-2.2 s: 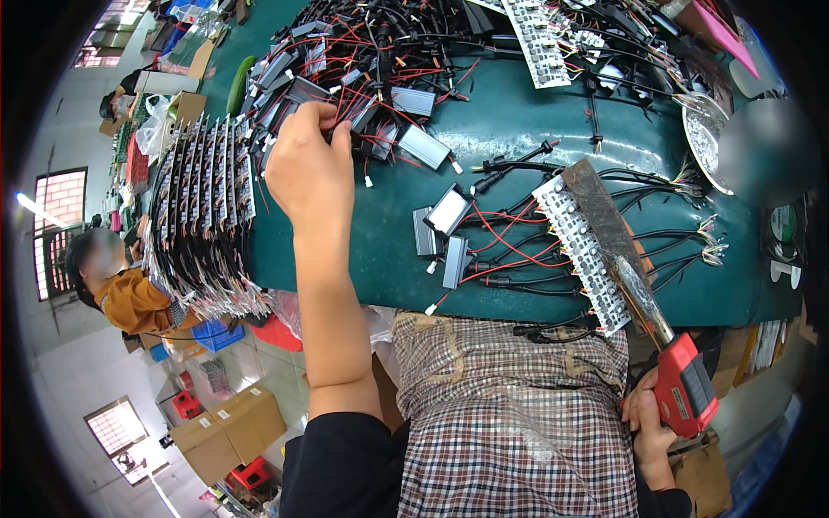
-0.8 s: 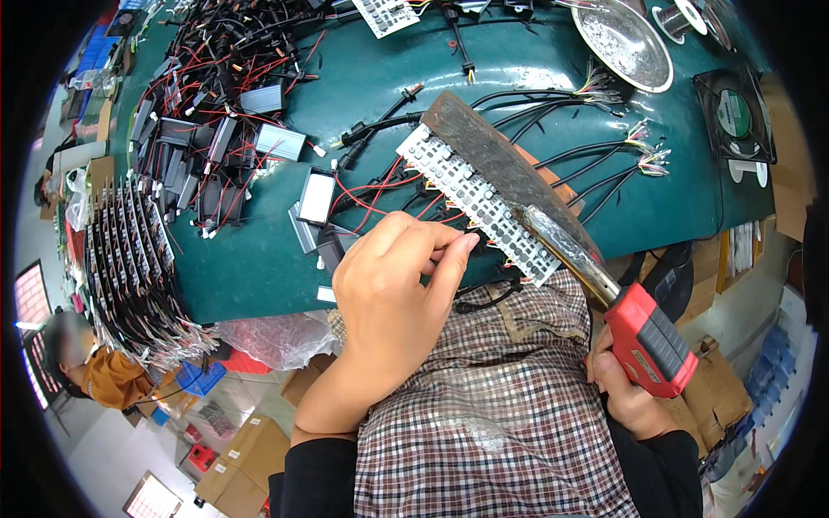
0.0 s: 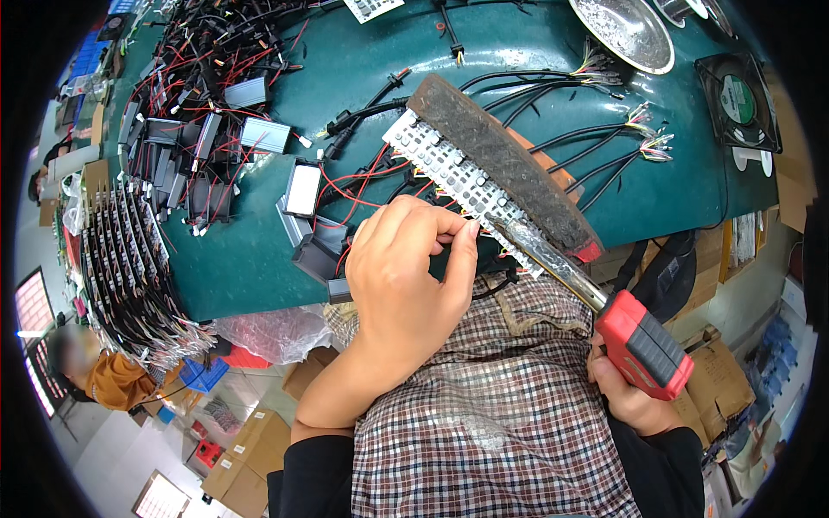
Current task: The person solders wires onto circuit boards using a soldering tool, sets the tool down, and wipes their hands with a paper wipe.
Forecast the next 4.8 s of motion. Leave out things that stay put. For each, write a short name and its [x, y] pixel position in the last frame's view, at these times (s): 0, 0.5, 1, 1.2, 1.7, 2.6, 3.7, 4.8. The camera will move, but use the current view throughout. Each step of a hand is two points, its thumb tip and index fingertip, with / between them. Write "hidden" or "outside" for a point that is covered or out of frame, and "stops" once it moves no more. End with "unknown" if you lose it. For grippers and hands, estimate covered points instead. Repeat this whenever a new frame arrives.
red soldering gun: [635, 333] [629, 328] [632, 331] [633, 332] [634, 336] [645, 331] [658, 314] [651, 319]
metal driver module with wires: [339, 289] [340, 288] [339, 288] [339, 288] [340, 288] [339, 287] [351, 271] [351, 271]
metal driver module with wires: hidden hidden hidden hidden hidden hidden [201, 217] [228, 259]
left hand: [465, 224]/[455, 232] [467, 227]/[456, 239] [464, 225]/[455, 231] [466, 230]/[455, 239] [464, 235]/[461, 232] [460, 230]/[453, 232] [244, 184]/[223, 184] [247, 216]/[244, 209]
right hand: [584, 372]/[590, 342] [580, 368]/[585, 346] [581, 368]/[586, 345] [582, 371]/[587, 347] [584, 371]/[591, 347] [593, 366]/[596, 347] [611, 344]/[613, 333] [602, 349]/[607, 335]

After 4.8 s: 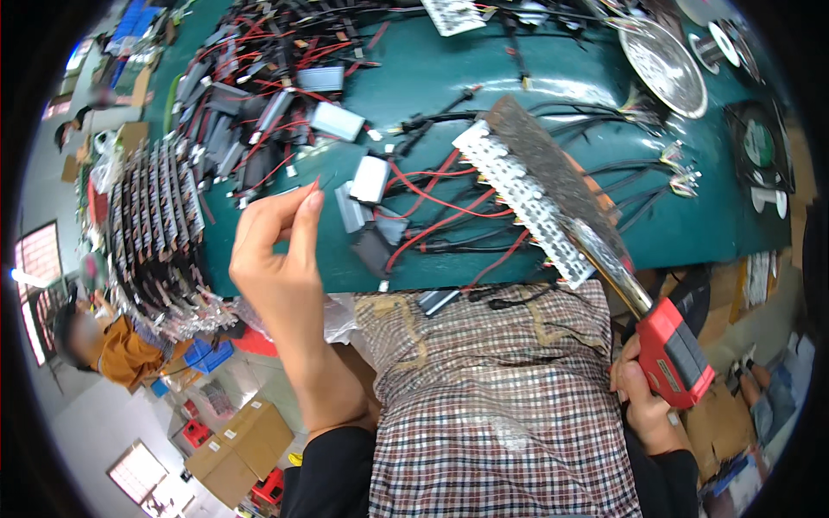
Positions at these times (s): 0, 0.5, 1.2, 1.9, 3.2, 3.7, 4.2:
red soldering gun: [668, 341] [665, 369] [650, 363] [674, 366] [655, 352] [652, 350] [660, 351]
left hand: [310, 195]/[307, 188] [527, 261]/[520, 262] [532, 257]/[524, 260] [527, 254]/[521, 255] [518, 250]/[515, 253] stops
right hand: [622, 366]/[627, 354] [612, 397]/[619, 377] [604, 395]/[610, 377] [625, 388]/[634, 388] [613, 379]/[614, 382] [602, 385]/[606, 360] [608, 382]/[617, 368]

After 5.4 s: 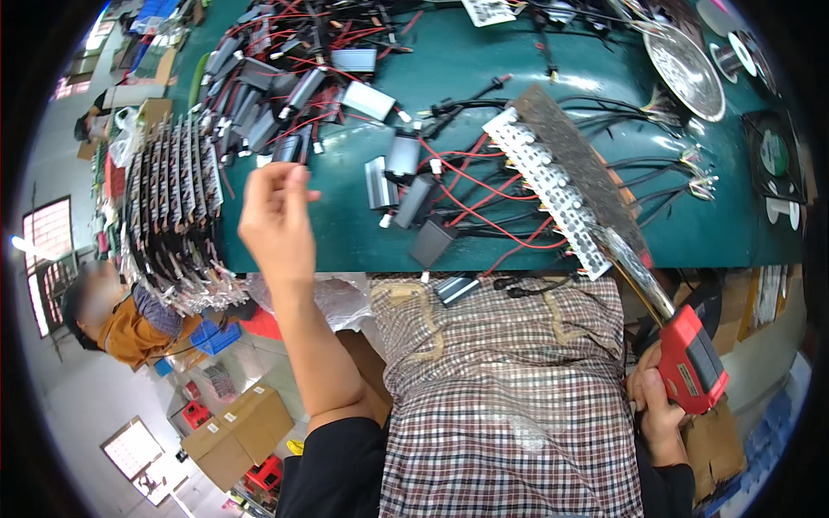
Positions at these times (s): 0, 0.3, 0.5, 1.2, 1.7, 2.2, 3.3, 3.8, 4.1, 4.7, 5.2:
red soldering gun: [689, 347] [682, 352] [683, 363] [664, 373] [667, 376] [670, 374] [659, 368] [662, 369] [666, 374] [662, 371] [706, 345]
metal driver module with wires: [288, 150] [349, 172] [418, 200] [439, 186] [440, 185] [436, 187] [433, 186] [432, 185] [432, 185] [431, 187] [454, 281]
left hand: [296, 168]/[296, 166] [359, 187]/[354, 191] [540, 262]/[535, 262] [548, 262]/[543, 267] [549, 260]/[542, 267] [549, 258]/[544, 260] stops
right hand: [643, 368]/[648, 365] [635, 373]/[643, 368] [637, 384]/[644, 383] [614, 402]/[624, 376] [616, 404]/[625, 381] [618, 401]/[627, 374] [611, 399]/[620, 378] [613, 400]/[623, 380] [615, 402]/[623, 383] [613, 401]/[622, 383] [656, 361]/[659, 354]

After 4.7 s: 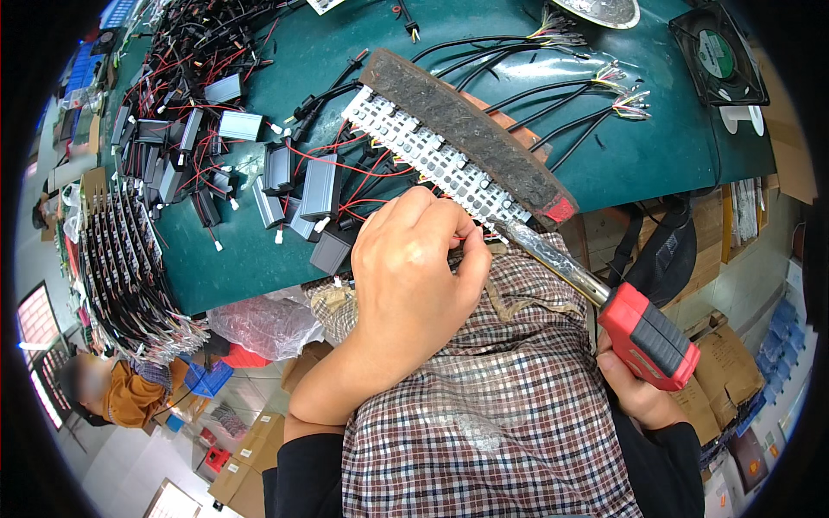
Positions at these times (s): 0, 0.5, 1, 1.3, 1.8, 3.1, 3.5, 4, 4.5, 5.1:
red soldering gun: [639, 324] [683, 290] [546, 159] [509, 138] [524, 177] [702, 153] [709, 136] [653, 157] [614, 164] [583, 153]
white circuit board strip: [431, 158] [431, 158] [431, 158] [431, 158] [429, 140] [224, 429] [336, 410] hidden hidden hidden
white circuit board strip: [324, 4] [324, 4] [324, 4] [324, 4] [324, 4] [324, 4] [324, 4] [324, 4] [324, 4] outside
dark metal weight bar: [466, 131] [466, 131] [466, 131] [466, 131] [466, 131] [602, 89] [608, 80] [588, 104] [590, 58] [590, 58]
metal driver module with wires: [319, 188] [364, 279] [364, 279] [364, 279] [364, 279] hidden hidden hidden hidden hidden
left hand: [464, 229]/[458, 237] [417, 296]/[413, 290] [326, 164]/[310, 152] [327, 112]/[312, 96] [400, 123]/[363, 112] [177, 429]/[170, 412] [311, 419]/[314, 413] [216, 277]/[229, 275] [392, 97]/[359, 105] outside/[328, 12]
right hand: [589, 366]/[594, 344] [624, 318]/[628, 308] [525, 193]/[566, 133] [518, 171]/[542, 119] [517, 173]/[559, 143] [617, 144]/[673, 131] [628, 131]/[673, 118] [599, 155]/[658, 144] [583, 164]/[645, 156] [569, 163]/[617, 150]

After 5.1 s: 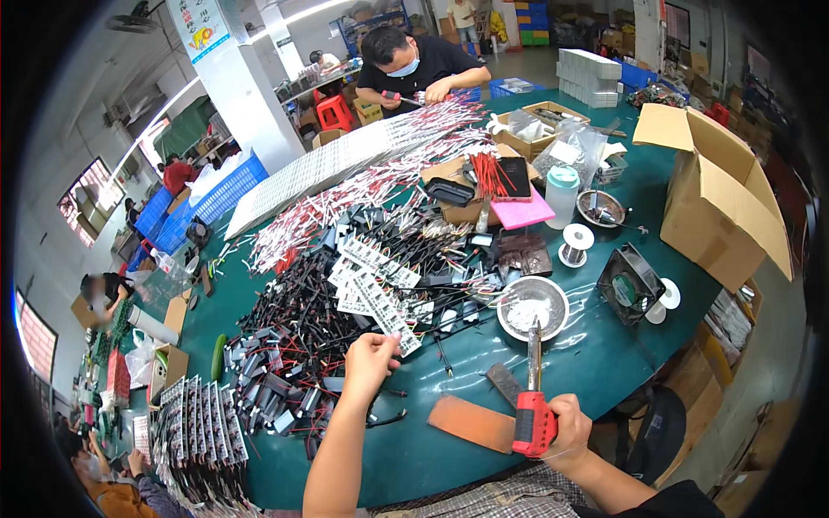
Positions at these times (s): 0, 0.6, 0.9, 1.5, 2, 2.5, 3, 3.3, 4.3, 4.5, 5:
red soldering gun: [534, 414] [522, 412] [522, 410] [642, 387] [603, 407] [490, 433] [495, 420] [481, 433] [482, 432] [479, 424] [530, 421]
white circuit board strip: [383, 311] [390, 315] [390, 322] [433, 406] [455, 434] [448, 431] [451, 434] [450, 429] stops
dark metal weight bar: [506, 386] [506, 386] [506, 386] [593, 374] [536, 406] [449, 413] [453, 411] [443, 415] [450, 409] [450, 406] [466, 422]
left hand: [398, 333]/[394, 346] [397, 327]/[390, 338] [390, 333]/[390, 338] [440, 423]/[437, 405] [469, 446]/[470, 448] [471, 449]/[468, 455] [473, 446]/[470, 458] [473, 445]/[468, 458] [444, 423]/[433, 415] [445, 423]/[434, 416] [403, 417]/[396, 408]
right hand: [530, 421]/[549, 407] [524, 429]/[542, 404] [526, 424]/[541, 399] [595, 403]/[640, 373] [561, 424]/[596, 392] [490, 438]/[499, 420] [493, 431]/[499, 409] [487, 435]/[487, 419] [486, 436]/[489, 419] [486, 434]/[488, 413] [517, 432]/[523, 420]

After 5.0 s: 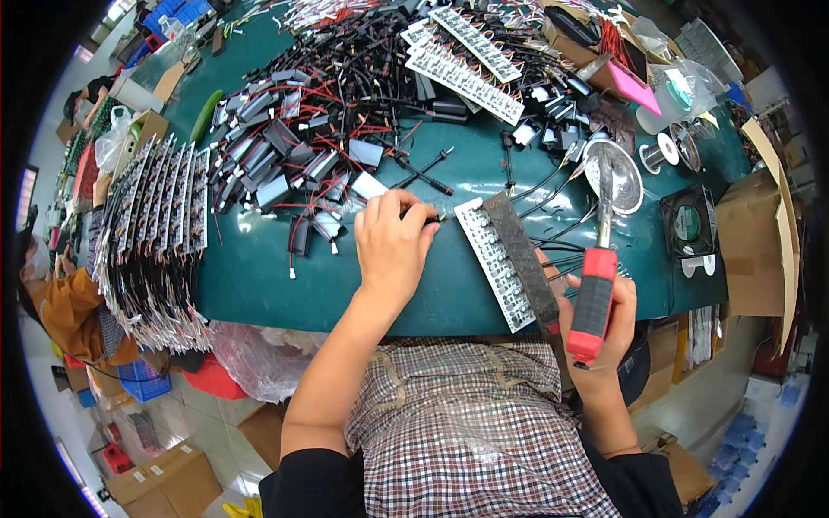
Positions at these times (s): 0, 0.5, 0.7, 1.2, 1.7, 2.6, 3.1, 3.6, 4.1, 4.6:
red soldering gun: [595, 291] [589, 315] [573, 328] [576, 330] hidden [598, 257] [525, 268] [571, 289] [574, 284] [466, 159]
short black connector cable: [421, 220] [509, 331] [501, 351] [513, 347] [454, 293] [505, 313] hidden hidden hidden hidden
left hand: [431, 227]/[430, 212] [510, 343]/[511, 327] [504, 355]/[505, 339] [522, 346]/[516, 338] [482, 287]/[471, 276] [513, 319]/[508, 298] [470, 322]/[453, 289] [499, 323]/[494, 277] [511, 354]/[494, 284] [485, 304]/[462, 242]
right hand: [569, 298]/[593, 286] [531, 347]/[574, 309] [530, 354]/[576, 311] [533, 350]/[585, 325] unknown

